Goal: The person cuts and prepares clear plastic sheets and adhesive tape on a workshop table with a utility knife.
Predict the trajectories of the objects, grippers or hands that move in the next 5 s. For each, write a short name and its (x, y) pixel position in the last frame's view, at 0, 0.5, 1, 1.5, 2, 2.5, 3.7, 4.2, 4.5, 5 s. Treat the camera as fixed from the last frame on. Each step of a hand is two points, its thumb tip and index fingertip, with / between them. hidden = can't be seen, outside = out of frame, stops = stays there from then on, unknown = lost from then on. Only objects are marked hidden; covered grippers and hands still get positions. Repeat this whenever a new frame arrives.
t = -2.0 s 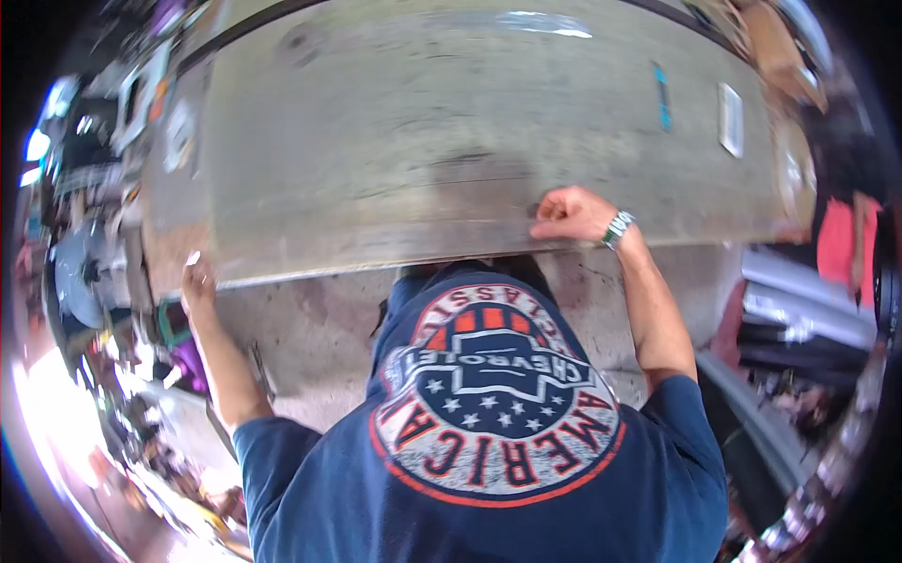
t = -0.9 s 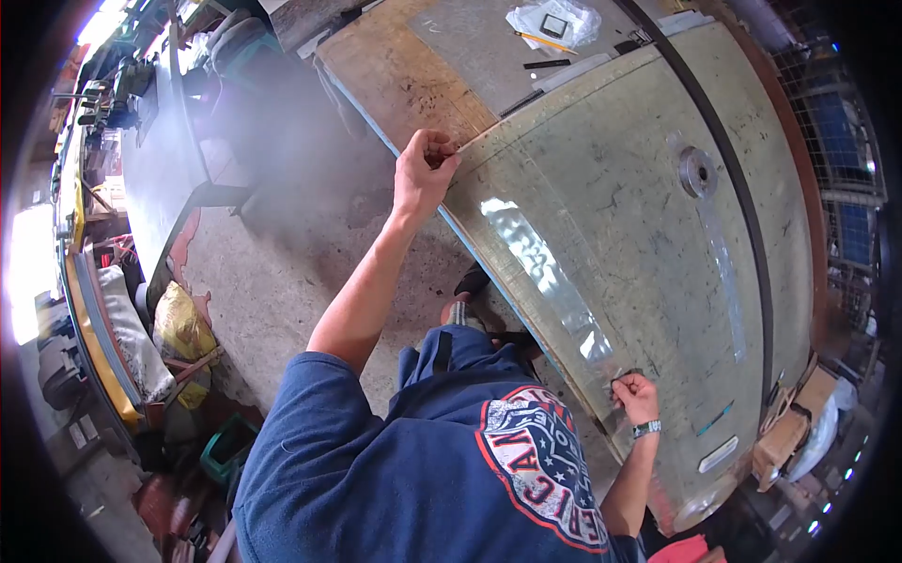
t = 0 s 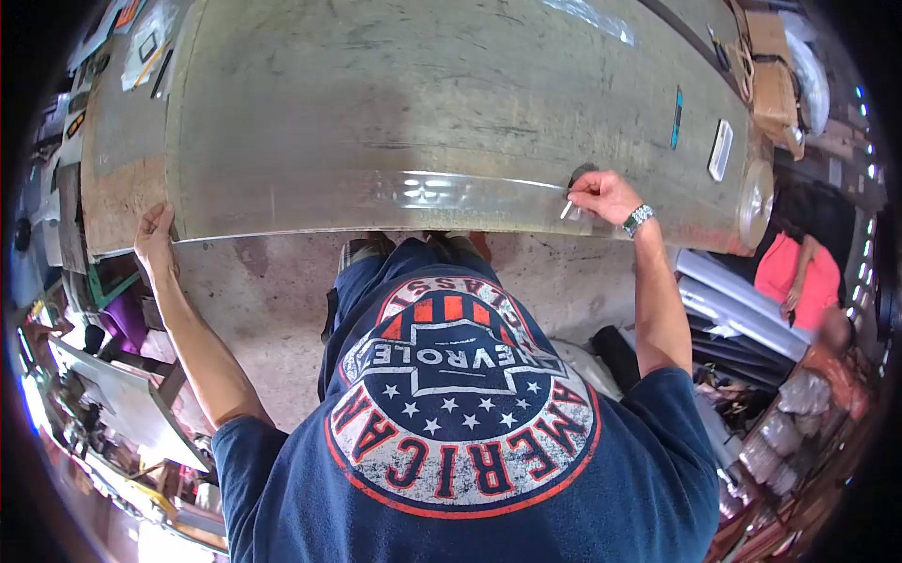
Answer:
blue utility knife: (676, 117) (676, 117) (676, 117) (676, 117) (675, 115) (660, 149) (639, 221) (585, 240) stops
clear plastic strip: (366, 194) (384, 197) (388, 195) (397, 205) (410, 208) (382, 205) (399, 199) (406, 198) (404, 200) (383, 203)
clear plastic strip: (669, 218) (669, 218) (669, 218) (657, 230) (617, 220) stops
left hand: (167, 207)/(163, 205) (162, 207)/(161, 205) (159, 206)/(161, 204) (554, 205)/(560, 197) (547, 204)/(556, 199) (547, 205)/(553, 199) (544, 204)/(552, 196) (545, 204)/(554, 196) (547, 203)/(554, 195) (547, 193)/(561, 196)
right hand: (570, 198)/(573, 200) (573, 203)/(585, 205) (573, 200)/(588, 202) (573, 201)/(585, 196) (670, 127)/(684, 135) (675, 170)/(675, 166) (640, 199)/(616, 194) (583, 220)/(575, 208) (577, 219)/(573, 209) (574, 217)/(571, 207)

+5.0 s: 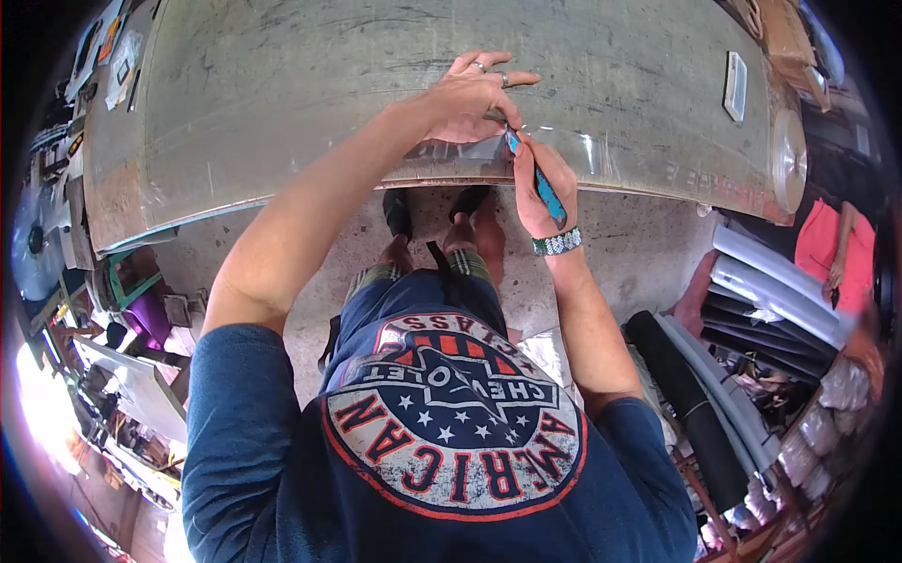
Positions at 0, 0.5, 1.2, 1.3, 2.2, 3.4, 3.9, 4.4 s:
blue utility knife: (538, 180) (535, 208) (547, 199) (534, 198) (556, 187) (579, 76) stops
clear plastic strip: (296, 162) (292, 160) (288, 147) (286, 149) (285, 148) (322, 122) (413, 32) outside
left hand: (494, 127)/(513, 129) (491, 125)/(508, 129) (480, 125)/(505, 127) (480, 126)/(505, 126) (473, 130)/(509, 124) outside (186, 56)/(188, 60) outside
right hand: (523, 147)/(521, 137) (517, 177)/(517, 171) (531, 174)/(536, 154) (517, 176)/(521, 158) (532, 160)/(524, 145) outside outside outside

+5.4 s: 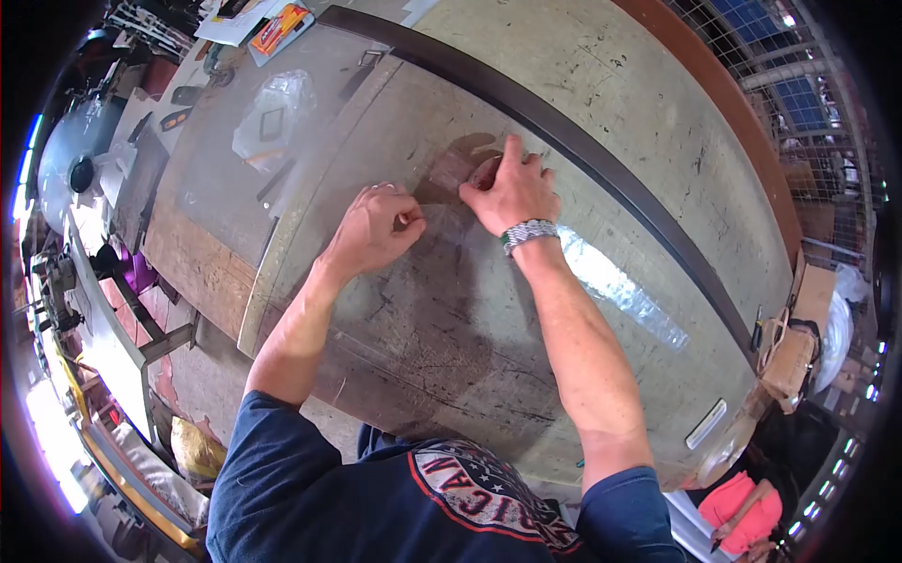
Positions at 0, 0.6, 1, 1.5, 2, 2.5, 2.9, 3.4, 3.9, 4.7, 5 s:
blue utility knife: (581, 463) (581, 463) (581, 463) (627, 441) (607, 443) (657, 410) (656, 419) stops
clear plastic strip: (595, 444) (595, 444) (595, 444) (595, 444) (595, 444) (595, 444) (559, 419) (550, 439) (562, 451) (472, 412) (406, 389)
round metal disc weight: (476, 169) (491, 182) (469, 183) (491, 194) stops
left hand: (418, 225)/(412, 223) (435, 171)/(431, 157) (441, 168)/(419, 160) (472, 296)/(461, 286) (563, 461)/(568, 457) (497, 459)/(503, 452) (553, 468)/(558, 461) (576, 506)/(574, 504) (562, 497)/(558, 489) (277, 334)/(263, 304) (282, 356)/(266, 331)
right hand: (471, 191)/(514, 144) (481, 207)/(522, 129) (458, 208)/(503, 150) (625, 436)/(641, 434) (609, 444)/(614, 442) (659, 413)/(664, 407) (596, 471)/(612, 463) (626, 480)/(640, 471) (659, 488)/(665, 483) (583, 476)/(598, 468) (507, 484)/(536, 461)

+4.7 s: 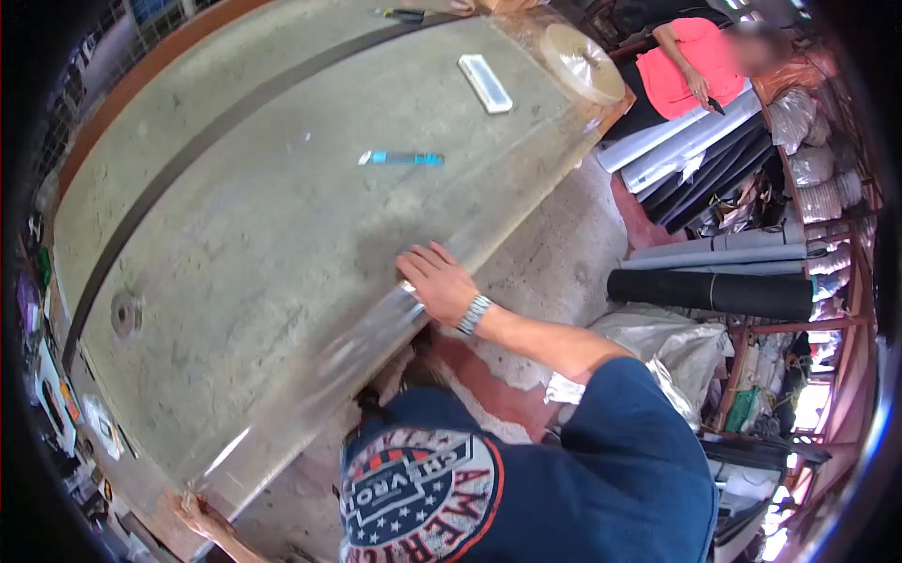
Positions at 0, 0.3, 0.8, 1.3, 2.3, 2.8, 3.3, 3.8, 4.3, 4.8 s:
clear plastic strip: (317, 377) (270, 451) (268, 439) (297, 424) (304, 416) (256, 471) (261, 433) (265, 431) (276, 426) (292, 426)
left hand: (186, 492)/(172, 489) (195, 498)/(183, 497) (214, 511)/(200, 514) (198, 515)/(189, 519) (175, 537)/(177, 526) (189, 537)/(187, 538) (202, 515)/(196, 522) (204, 514)/(199, 518) stops
right hand: (405, 280)/(402, 257) (357, 384)/(338, 341) (344, 360)/(353, 356) (459, 273)/(470, 267) (394, 323)/(411, 315) (341, 371)/(343, 366) (379, 312)/(380, 308) (389, 311)/(392, 308) (406, 308)/(402, 307) (405, 305)/(411, 299)

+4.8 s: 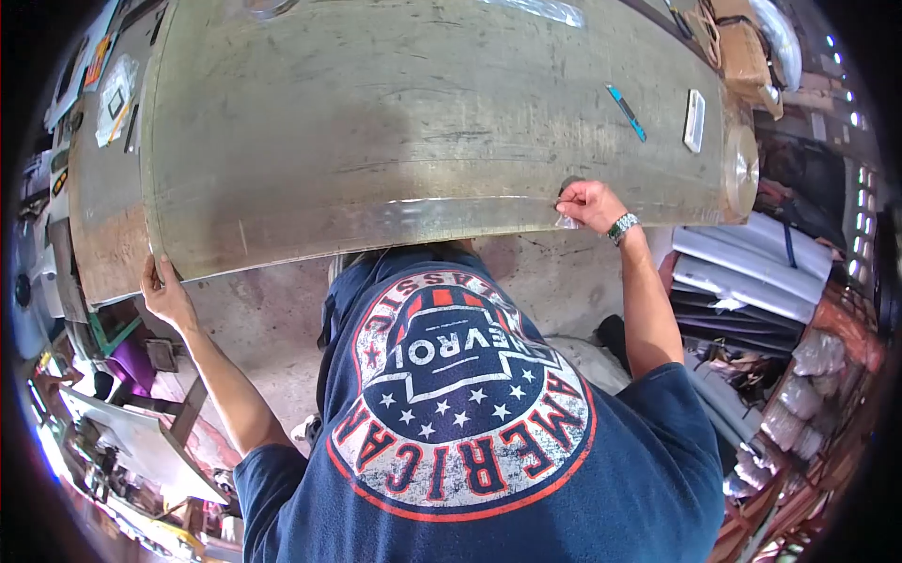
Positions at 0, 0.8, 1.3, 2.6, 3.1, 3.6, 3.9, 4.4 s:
blue utility knife: (627, 113) (627, 113) (627, 113) (627, 113) (627, 113) (627, 113) (627, 113) (628, 135)
clear plastic strip: (366, 225) (374, 219) (367, 216) (380, 222) (400, 219) (422, 221) (438, 210) (444, 212)
left hand: (161, 255)/(151, 255) (161, 255)/(152, 253) (161, 254)/(152, 254) (516, 200)/(536, 195) stops
right hand: (558, 208)/(565, 209) (554, 215)/(538, 196) (528, 223)/(534, 203) (526, 224)/(536, 204) (533, 227)/(541, 203) (551, 226)/(557, 202) (600, 197)/(613, 172) (630, 159)/(635, 158)

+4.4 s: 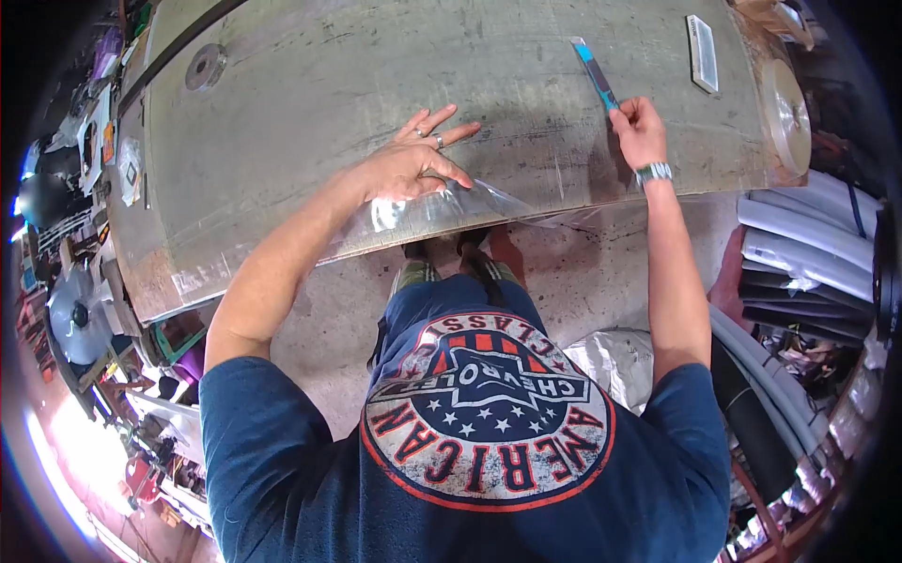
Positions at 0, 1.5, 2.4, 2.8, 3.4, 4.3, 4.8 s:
blue utility knife: (599, 83) (476, 230) (471, 230) (468, 241) (481, 265) (563, 47) (546, 38)
clear plastic strip: (352, 222) (335, 228) (342, 226) (343, 233) (343, 231) (275, 212) (268, 205)
left hand: (442, 191)/(468, 187) (441, 193)/(468, 181) (436, 190)/(466, 180) (435, 189)/(466, 180) (428, 189)/(465, 181) (356, 161)/(333, 144) (338, 151)/(334, 149)
right hand: (610, 113)/(619, 110) (465, 224)/(465, 215) (455, 219)/(459, 207) (454, 231)/(460, 220) (470, 258)/(473, 250) (580, 40)/(536, 35) (409, 94)/(415, 76)

